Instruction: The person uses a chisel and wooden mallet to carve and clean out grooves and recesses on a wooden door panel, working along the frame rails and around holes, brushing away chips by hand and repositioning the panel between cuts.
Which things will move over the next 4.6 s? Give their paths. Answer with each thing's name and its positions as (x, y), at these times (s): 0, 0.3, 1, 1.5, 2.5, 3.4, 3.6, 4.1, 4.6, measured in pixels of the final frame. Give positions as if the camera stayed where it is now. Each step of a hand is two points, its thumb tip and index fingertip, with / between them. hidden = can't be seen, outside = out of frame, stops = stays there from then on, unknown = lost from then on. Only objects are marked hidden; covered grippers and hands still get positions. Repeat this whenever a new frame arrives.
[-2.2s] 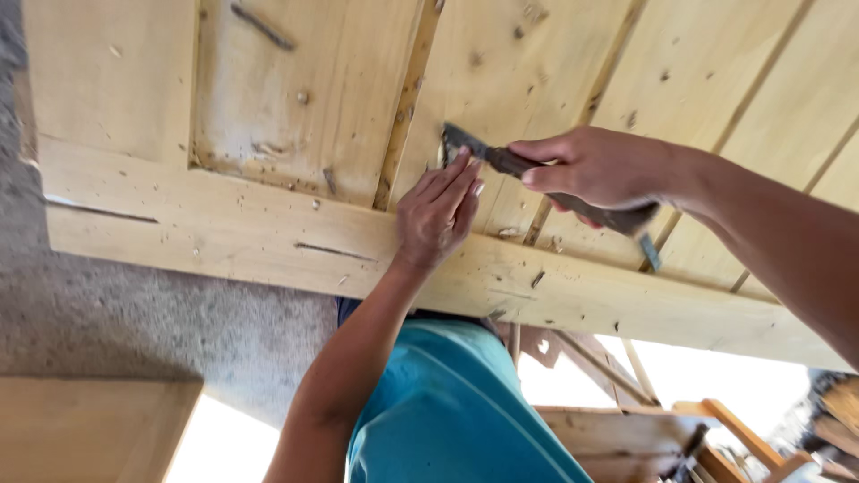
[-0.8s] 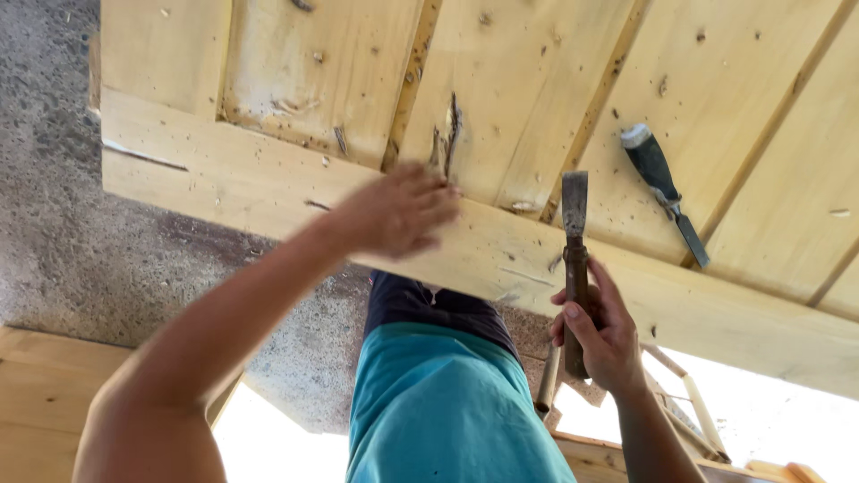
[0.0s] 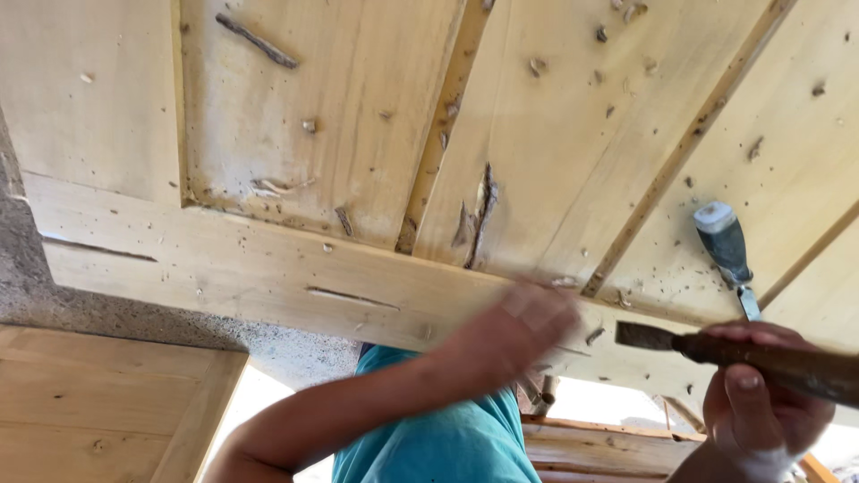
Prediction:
wide chisel with brown wooden handle: (745, 356) (766, 330) (717, 336) (519, 113) (683, 127) (611, 401) (559, 357) (416, 292) (572, 344)
narrow chisel with black handle and silver cap: (733, 266) (733, 266) (733, 266) (733, 266) (733, 266) (733, 266) (733, 266) (696, 213) (813, 438)
left hand: (532, 350)/(570, 321) (399, 253)/(398, 229) (403, 268)/(407, 269) (362, 252)/(337, 222) (362, 254)/(339, 223) (356, 230)/(337, 199) (457, 328)/(452, 288) (443, 296)/(420, 290) (556, 341)/(610, 332)
right hand: (740, 367)/(750, 347) (730, 348)/(752, 310) (683, 342)/(715, 313) (504, 136)/(547, 64) (701, 146)/(719, 74) (589, 407)/(614, 393) (554, 381)/(577, 355) (690, 231)/(702, 224) (731, 418)/(734, 414)

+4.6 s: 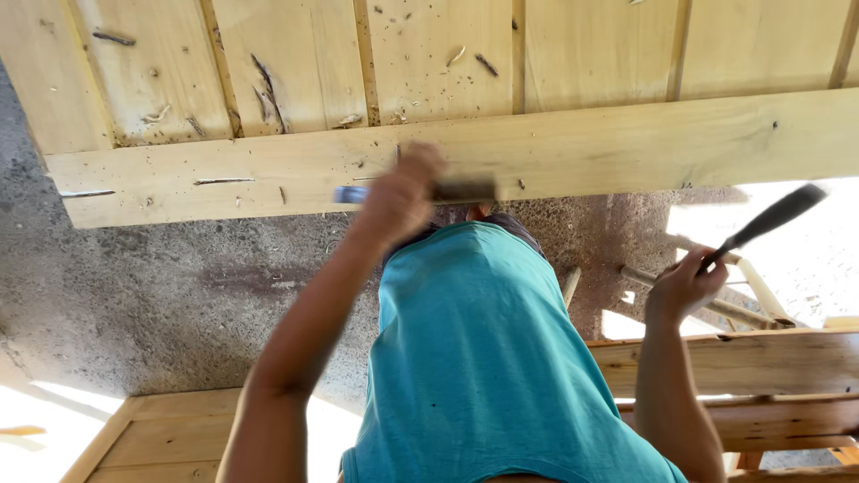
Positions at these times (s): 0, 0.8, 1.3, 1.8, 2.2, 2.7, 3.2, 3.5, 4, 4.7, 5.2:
wide chisel with brown wooden handle: (427, 193) (373, 222) (456, 215) (539, 258) (615, 295) (737, 270) (748, 248) (767, 230) (769, 228) (736, 278) (602, 119)
narrow chisel with black handle and silver cap: (756, 227) (666, 277) (645, 283) (656, 310) (743, 337) outside outside outside outside outside outside
left hand: (421, 199)/(445, 168) (371, 234)/(371, 205) (449, 223)/(468, 205) (541, 279)/(554, 250) (614, 309)/(620, 293) (757, 263)/(742, 257) (773, 234)/(746, 234) (801, 218)/(768, 222) (800, 215)/(767, 219) (739, 248)/(740, 237) (634, 124)/(612, 103)
right hand: (692, 254)/(699, 252) (641, 290)/(642, 289) (623, 289)/(626, 291) (620, 319)/(620, 321) (722, 365)/(689, 343) (806, 329)/(798, 308) (830, 301)/(830, 283) outside outside outside (789, 326)/(788, 324)

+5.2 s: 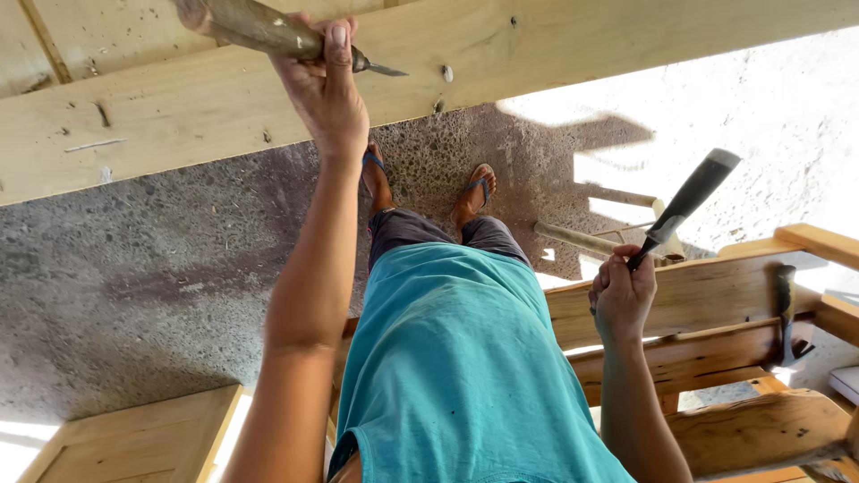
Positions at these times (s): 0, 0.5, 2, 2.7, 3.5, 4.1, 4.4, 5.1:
wide chisel with brown wooden handle: (295, 38) (319, 50) (324, 195) (410, 196) (545, 175) (457, 203) (506, 182) (471, 194)
narrow chisel with black handle and silver cap: (667, 224) (666, 214) (304, 242) (368, 112) (647, 89) outside hidden hidden
left hand: (335, 39)/(306, 17) (379, 69)/(352, 52) (421, 104)/(398, 103) (461, 164)/(458, 165) (523, 181)/(536, 157) (458, 215)/(446, 196) (479, 190)/(498, 169) (449, 159)/(462, 172)
right hand: (619, 257)/(616, 254) (613, 249)/(613, 247) (426, 148)/(354, 149) (447, 116)/(412, 78) (648, 148)/(644, 158) outside (528, 231)/(525, 186) (488, 228)/(482, 193)

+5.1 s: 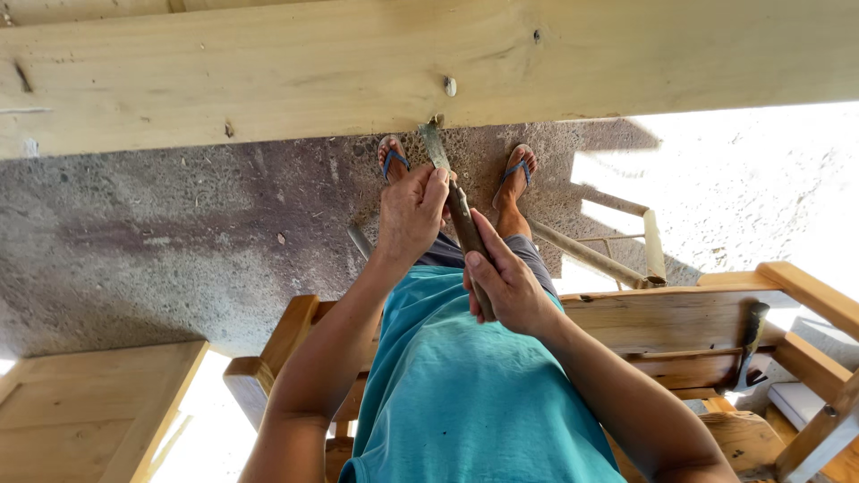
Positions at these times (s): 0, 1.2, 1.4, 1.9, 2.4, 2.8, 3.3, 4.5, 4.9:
wide chisel with brown wooden handle: (459, 215) (481, 201) (491, 194) (534, 104) (530, 193) (496, 149) (517, 147) (586, 187) (760, 70)
left hand: (440, 173)/(453, 186) (366, 156)/(364, 130) (343, 143)/(331, 95) (347, 145)/(334, 102) (432, 168)/(426, 168) (474, 132)/(492, 141) (491, 129)/(506, 133) (582, 216)/(573, 199) outside
right hand: (472, 258)/(472, 213) (477, 234)/(500, 191) (487, 226)/(510, 177) (567, 129)/(536, 93) (546, 218)/(531, 169) (513, 191)/(490, 135) (531, 184)/(510, 134) (627, 239)/(610, 183) (722, 92)/(727, 75)

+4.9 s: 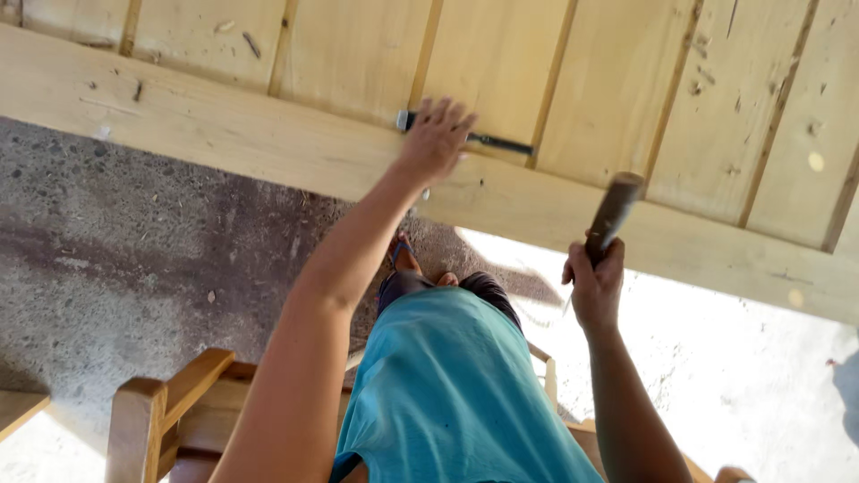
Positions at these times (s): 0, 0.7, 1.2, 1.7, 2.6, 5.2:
wide chisel with brown wooden handle: (599, 239) (508, 107) (517, 111) (550, 125) (548, 135) (548, 114)
right hand: (580, 245)/(584, 238) (527, 104)/(489, 110) (533, 116)/(499, 132) (546, 129)/(520, 133) (559, 143)/(525, 142) (539, 117)/(525, 133)

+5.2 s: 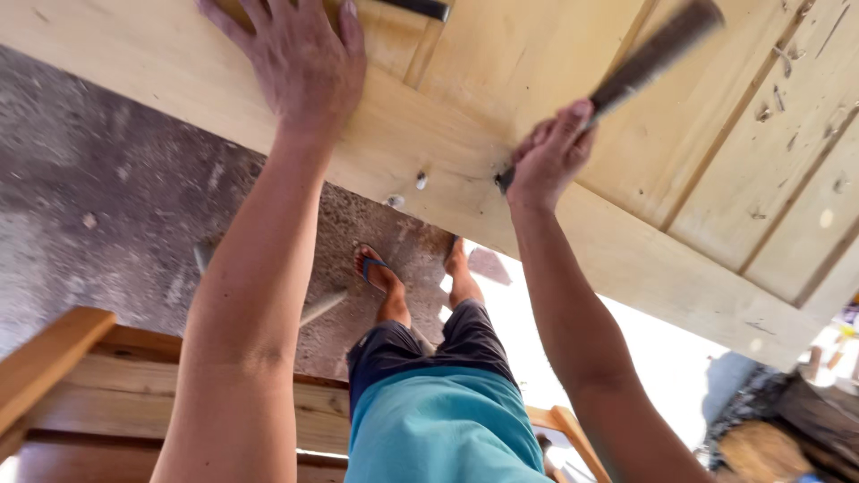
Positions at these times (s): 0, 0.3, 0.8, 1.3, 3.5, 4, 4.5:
wide chisel with brown wooden handle: (599, 102) (628, 120) (599, 140) (561, 101) (546, 272) (577, 173) (546, 151)
right hand: (589, 104)/(559, 118) (645, 121)/(623, 94) (596, 122)/(555, 149) (527, 89)/(534, 123) (533, 283)/(542, 279) (565, 188)/(587, 155) (551, 170)/(567, 123)

